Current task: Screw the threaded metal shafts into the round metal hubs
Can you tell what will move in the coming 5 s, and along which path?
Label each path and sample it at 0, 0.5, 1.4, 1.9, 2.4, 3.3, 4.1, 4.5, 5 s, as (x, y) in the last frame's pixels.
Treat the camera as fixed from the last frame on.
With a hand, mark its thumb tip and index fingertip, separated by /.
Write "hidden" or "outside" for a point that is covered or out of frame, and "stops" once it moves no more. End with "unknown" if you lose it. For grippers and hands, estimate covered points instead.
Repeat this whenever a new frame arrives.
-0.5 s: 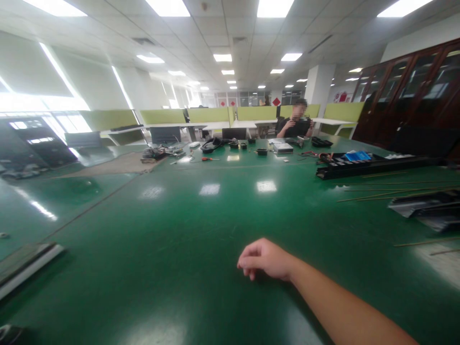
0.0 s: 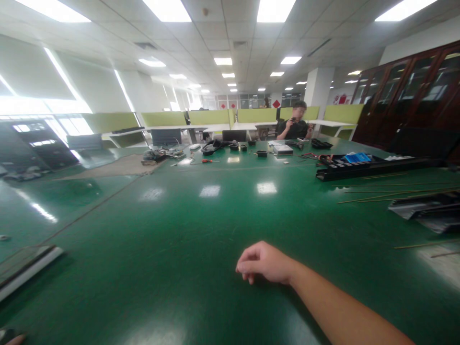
round metal hub with threaded shaft: (93, 270) (138, 236) (236, 254) (238, 255) (237, 255) (236, 259) stops
right hand: (235, 272)/(239, 272) (235, 270)/(240, 271) (250, 264)/(244, 251) (247, 262)/(241, 256) (247, 263)/(242, 260) (244, 264)/(242, 263) (243, 267)/(240, 267) stops

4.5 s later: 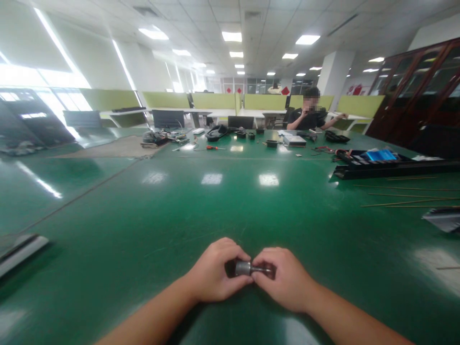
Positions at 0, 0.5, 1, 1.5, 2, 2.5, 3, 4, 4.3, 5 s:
left hand: (252, 279)/(250, 266) (251, 279)/(249, 267) (251, 279)/(249, 266) (252, 280)/(250, 266) (251, 279)/(249, 264) (252, 278)/(250, 265) (250, 279)/(249, 264) (246, 271)/(246, 258) stops
right hand: (255, 276)/(253, 276) (255, 275)/(254, 277) (256, 276)/(254, 277) (256, 276)/(254, 277) (255, 276)/(254, 277) (256, 275)/(255, 277) (257, 276)/(258, 278) (260, 270)/(261, 270) stops

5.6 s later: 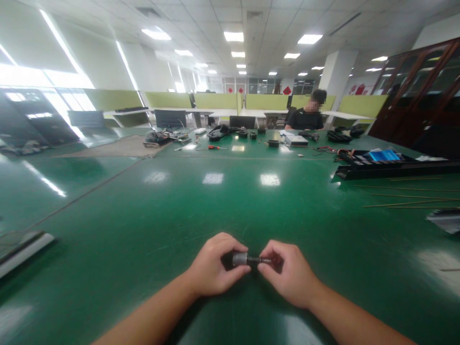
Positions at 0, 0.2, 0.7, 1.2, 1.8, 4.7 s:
left hand: (247, 267)/(246, 254) (246, 267)/(246, 254) (246, 266)/(245, 253) (244, 265)/(244, 252) (243, 262)/(243, 251) (206, 260)/(201, 240)
right hand: (262, 266)/(264, 268) (263, 266)/(265, 267) (264, 264)/(268, 267) (265, 265)/(269, 267) (267, 263)/(270, 264) (268, 237)/(267, 259)

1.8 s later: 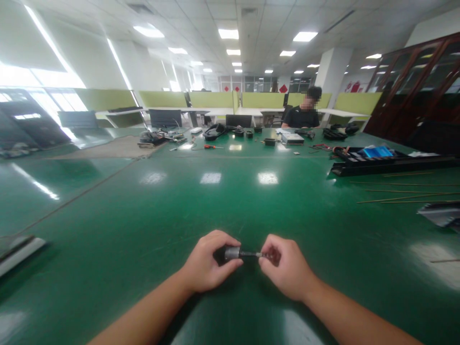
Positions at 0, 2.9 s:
left hand: (239, 261)/(239, 249) (201, 260)/(197, 240)
right hand: (263, 261)/(266, 262) (263, 235)/(263, 257)

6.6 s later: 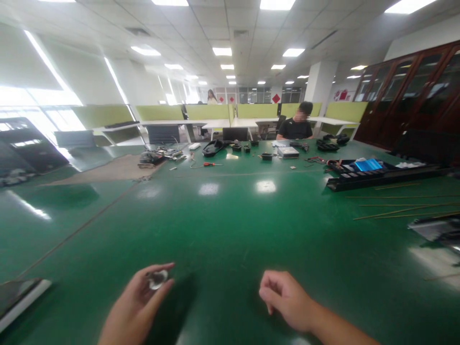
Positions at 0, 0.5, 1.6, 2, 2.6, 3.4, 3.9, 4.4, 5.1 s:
right hand: (259, 292)/(265, 301) (270, 284)/(263, 265) (264, 289)/(259, 280) (263, 286)/(258, 280) (264, 287)/(262, 284) (266, 287)/(267, 287) (265, 285)/(268, 286) (266, 285)/(268, 285) (267, 281)/(269, 282)

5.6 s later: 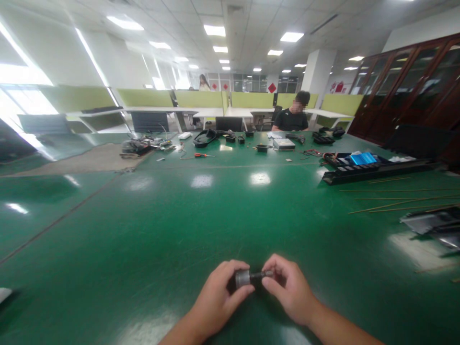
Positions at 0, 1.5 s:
right hand: (262, 280)/(265, 281) (263, 269)/(265, 271)

